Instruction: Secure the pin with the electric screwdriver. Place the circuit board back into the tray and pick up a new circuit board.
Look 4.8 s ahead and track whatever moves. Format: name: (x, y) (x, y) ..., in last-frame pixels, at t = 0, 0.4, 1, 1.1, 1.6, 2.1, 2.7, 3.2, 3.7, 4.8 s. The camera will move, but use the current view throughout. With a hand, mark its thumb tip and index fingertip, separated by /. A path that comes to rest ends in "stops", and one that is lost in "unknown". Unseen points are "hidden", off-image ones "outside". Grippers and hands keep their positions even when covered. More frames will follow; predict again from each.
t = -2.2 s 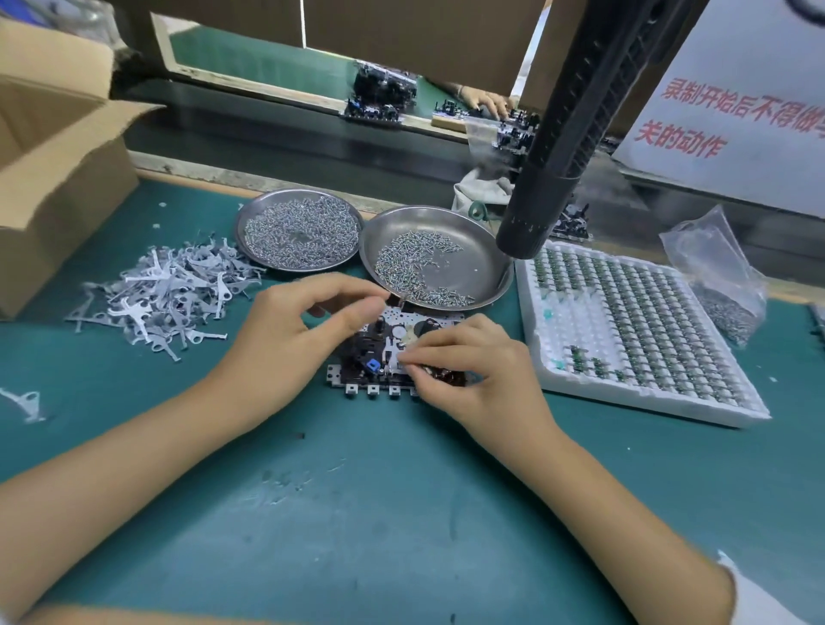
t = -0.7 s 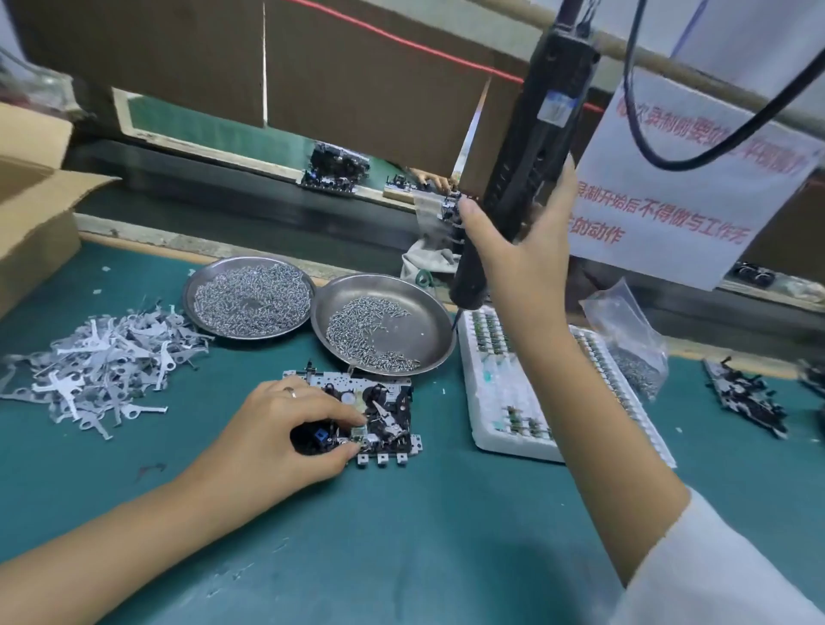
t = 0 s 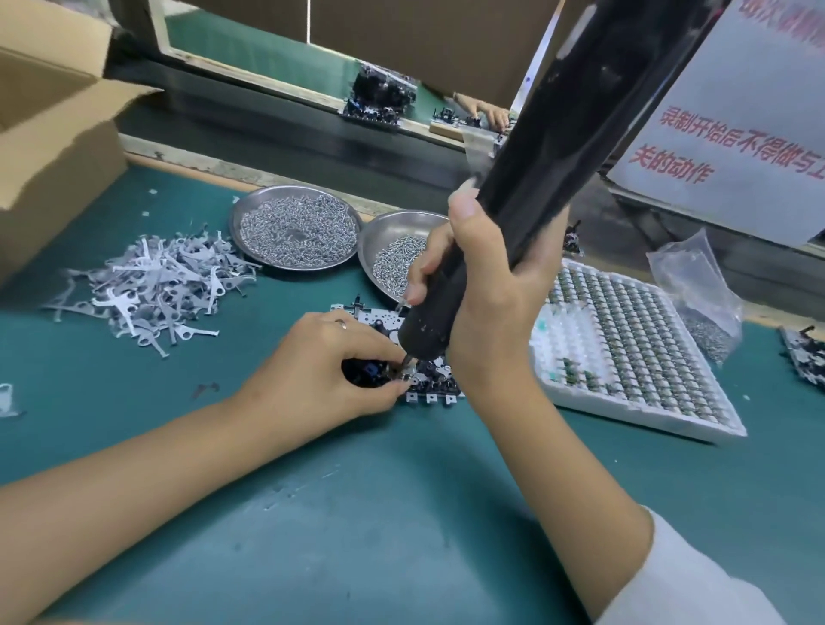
black electric screwdriver: (548, 148) (542, 160) (544, 162) (564, 162) (564, 173) (654, 67) stops
black and silver circuit board mechanism: (393, 354) (393, 359) (400, 361) (400, 363) (405, 361) (439, 355) (816, 531) outside stops
black and silver circuit board mechanism: (570, 233) (570, 233) (570, 233) (570, 233) (570, 233) (570, 233) (570, 233) (570, 233) (579, 221) (525, 145)
left hand: (406, 390)/(411, 363) (405, 388)/(410, 362) (404, 388)/(412, 362) (404, 388)/(419, 360) (408, 388)/(417, 361) (330, 258)/(351, 236) (319, 273)/(337, 254) (398, 274)/(419, 261) (537, 217)/(555, 203) (502, 166)/(519, 164)
right hand: (451, 201)/(486, 198) (448, 205)/(482, 200) (446, 209)/(483, 210) (467, 202)/(503, 204) (465, 208)/(503, 209) (322, 383)/(322, 341) (695, 544)/(704, 533) (503, 365)/(491, 333) (461, 329)/(467, 271) (478, 323)/(504, 259)

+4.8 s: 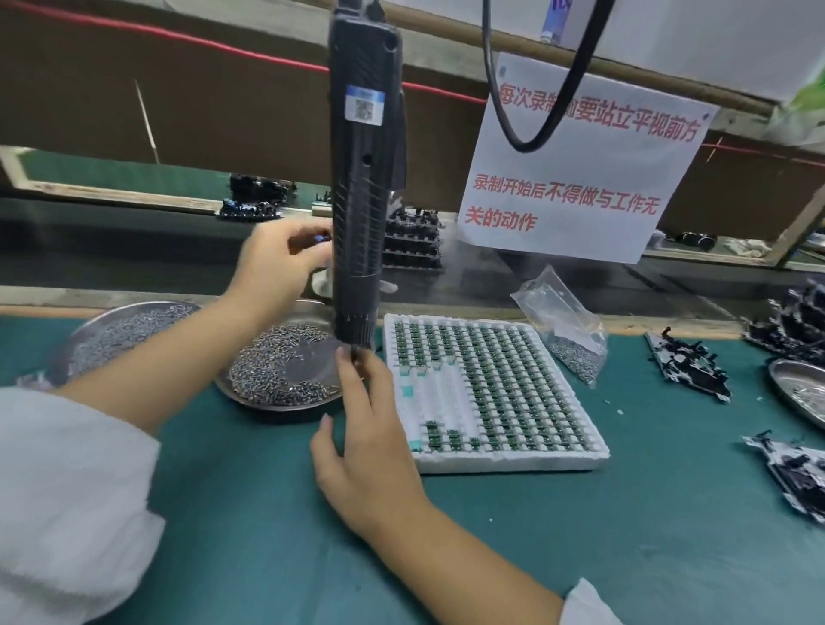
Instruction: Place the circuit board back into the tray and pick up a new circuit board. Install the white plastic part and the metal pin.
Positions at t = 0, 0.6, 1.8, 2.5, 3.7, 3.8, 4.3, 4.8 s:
black and silver circuit board mechanism: (322, 240) (220, 456) (218, 479) (223, 477) (201, 488) stops
white plastic lever: hidden hidden hidden hidden (213, 417) (245, 409) (257, 421) (241, 456)
left hand: (332, 252)/(343, 249) (161, 510)/(191, 468) (2, 417)/(17, 408) outside (200, 413)/(184, 382) (228, 402)/(216, 374) (227, 422)/(243, 406) (237, 467)/(242, 461)
right hand: (325, 410)/(340, 341) (316, 433)/(306, 399) (252, 513)/(251, 468) (251, 513)/(253, 472) (216, 471)/(217, 423) (231, 430)/(229, 402) (278, 423)/(254, 411) (258, 459)/(246, 432)

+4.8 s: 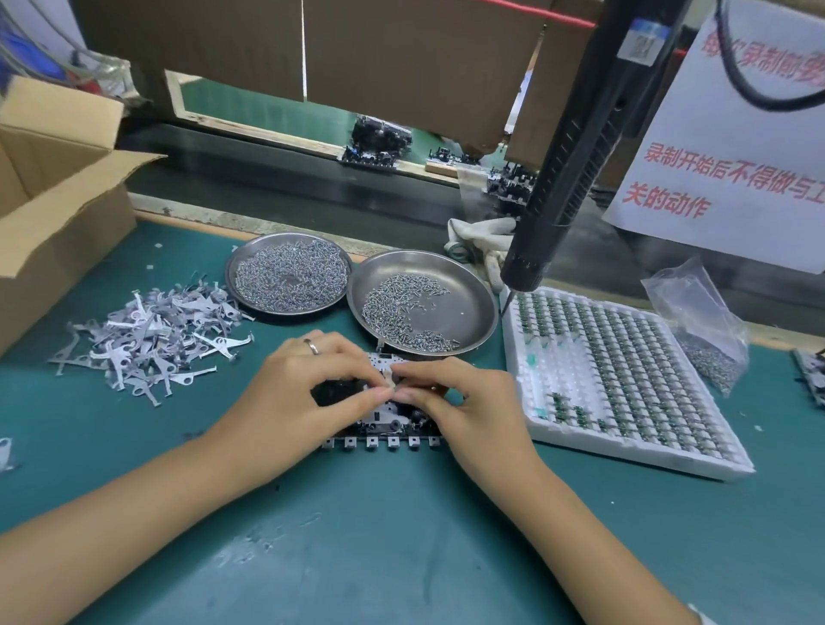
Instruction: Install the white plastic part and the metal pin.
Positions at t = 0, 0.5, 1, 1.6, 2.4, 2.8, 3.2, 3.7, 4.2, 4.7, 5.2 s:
white plastic lever: (391, 387) (384, 401) (382, 406) (384, 410) (388, 408) hidden hidden hidden hidden hidden hidden
left hand: (394, 395)/(395, 391) (380, 404)/(380, 407) (380, 411)/(380, 413) (380, 412)/(368, 417) (385, 407)/(379, 401) (302, 289)/(299, 277) (296, 276)/(292, 280) (347, 303)/(356, 294) (364, 315)/(372, 305) (408, 344)/(406, 329) (422, 352)/(412, 332)
right hand: (398, 392)/(391, 366) (397, 395)/(387, 374) (393, 403)/(382, 386) (395, 420)/(392, 420) (406, 392)/(403, 397) (404, 390)/(400, 395) (402, 389)/(401, 394) (416, 318)/(418, 288) (428, 312)/(421, 318) (419, 350)/(414, 344) (420, 345)/(403, 347)

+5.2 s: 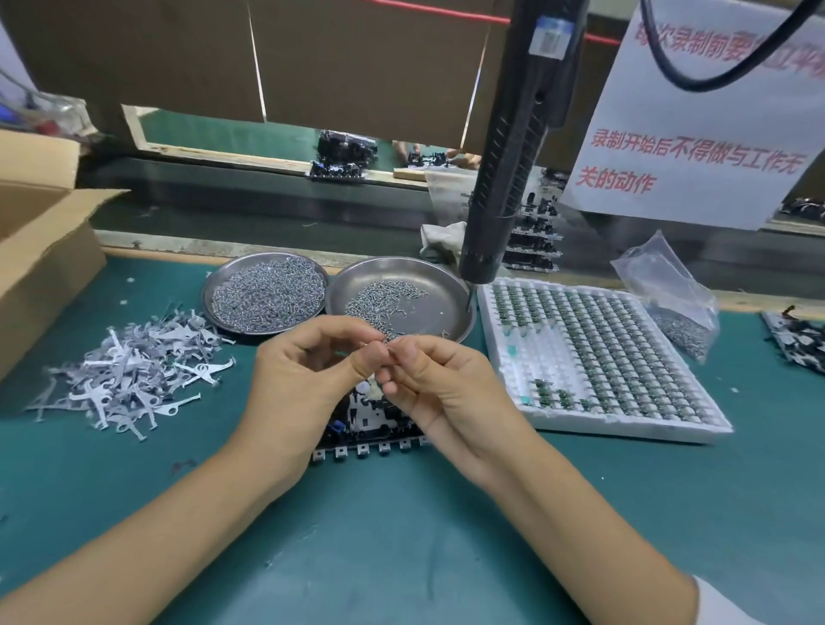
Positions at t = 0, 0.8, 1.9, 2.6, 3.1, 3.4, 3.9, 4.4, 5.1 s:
small green and silver component: hidden hidden hidden hidden (438, 370) (417, 372) (415, 372) (398, 387) (358, 421)
left hand: (395, 354)/(385, 336) (391, 367)/(385, 348) (373, 330)/(387, 316) (381, 345)/(390, 328) (395, 367)/(408, 342) (404, 374)/(414, 346) (409, 379)/(420, 362) (402, 389)/(401, 338) (367, 387)/(371, 380)
right hand: (395, 347)/(379, 352) (393, 347)/(379, 353) (506, 316)/(508, 315) (553, 315)/(527, 315) (448, 382)/(449, 374) (424, 384)/(418, 357) (416, 379)/(415, 353) (402, 391)/(395, 369) (373, 431)/(360, 424)

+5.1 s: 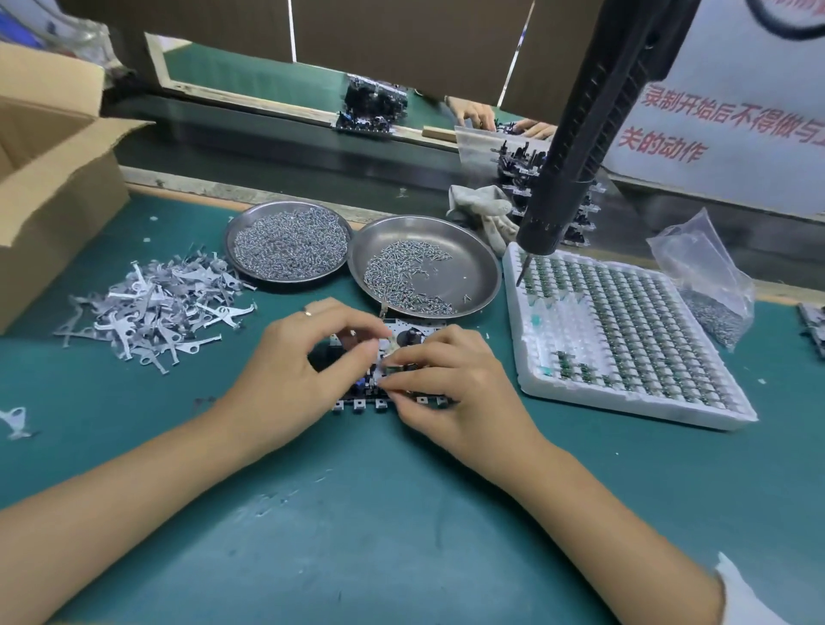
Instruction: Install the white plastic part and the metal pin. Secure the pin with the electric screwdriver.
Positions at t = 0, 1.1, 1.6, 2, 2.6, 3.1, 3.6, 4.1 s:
black electric screwdriver: (603, 84) (569, 64) (510, 151) (509, 149) (511, 152) (522, 152) (516, 156) (561, 147)
small green and silver component: (378, 375) (394, 376) hidden hidden hidden hidden hidden hidden
left hand: (389, 342)/(394, 335) (396, 395)/(405, 367) (394, 392)/(394, 369) (393, 392)/(395, 370) (394, 393)/(395, 367) (395, 395)/(397, 372) (391, 393)/(394, 371) (389, 396)/(401, 368)
right hand: (391, 387)/(378, 378) (494, 96)/(590, 42) (412, 208)/(450, 201) (411, 213)/(449, 208) (407, 218)/(441, 211) (415, 219)/(454, 211) (411, 222)/(445, 217) (442, 205)/(479, 192)

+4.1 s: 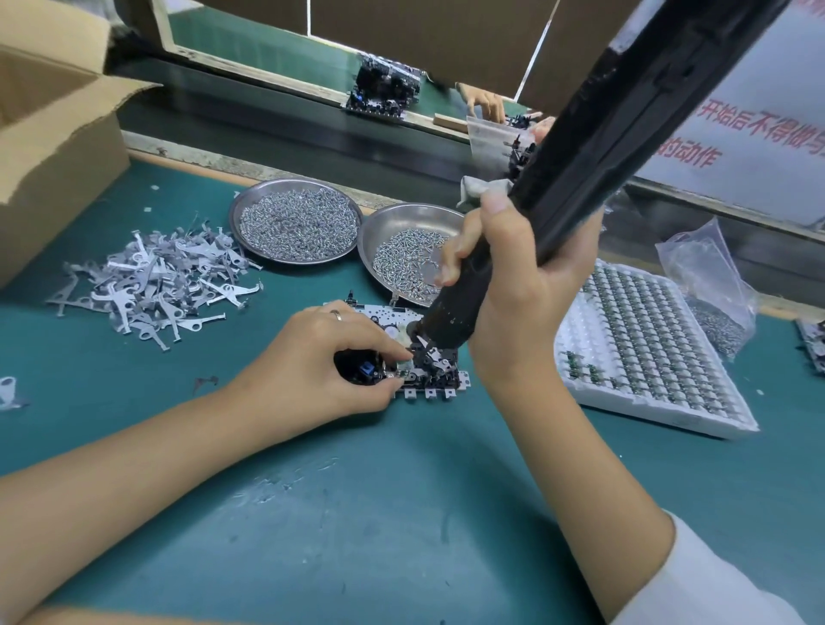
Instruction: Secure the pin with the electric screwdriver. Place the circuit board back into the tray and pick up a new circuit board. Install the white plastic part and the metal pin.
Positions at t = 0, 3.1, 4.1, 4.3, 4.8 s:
black electric screwdriver: (593, 142) (656, 43) stops
black and silver circuit board mechanism: (393, 352) outside hidden hidden hidden
black and silver circuit board mechanism: hidden (595, 106) (384, 352) (385, 354) (396, 359)
white plastic lever: hidden hidden hidden (247, 291) (425, 315)
left hand: (397, 387)/(411, 359) (509, 113)/(514, 94) (270, 305)/(252, 287) (238, 306)/(243, 303) (404, 321)/(423, 345)
right hand: (475, 192)/(512, 182) (482, 320)/(500, 256) (407, 387)/(395, 353) (403, 396)/(398, 350) (442, 320)/(414, 299)

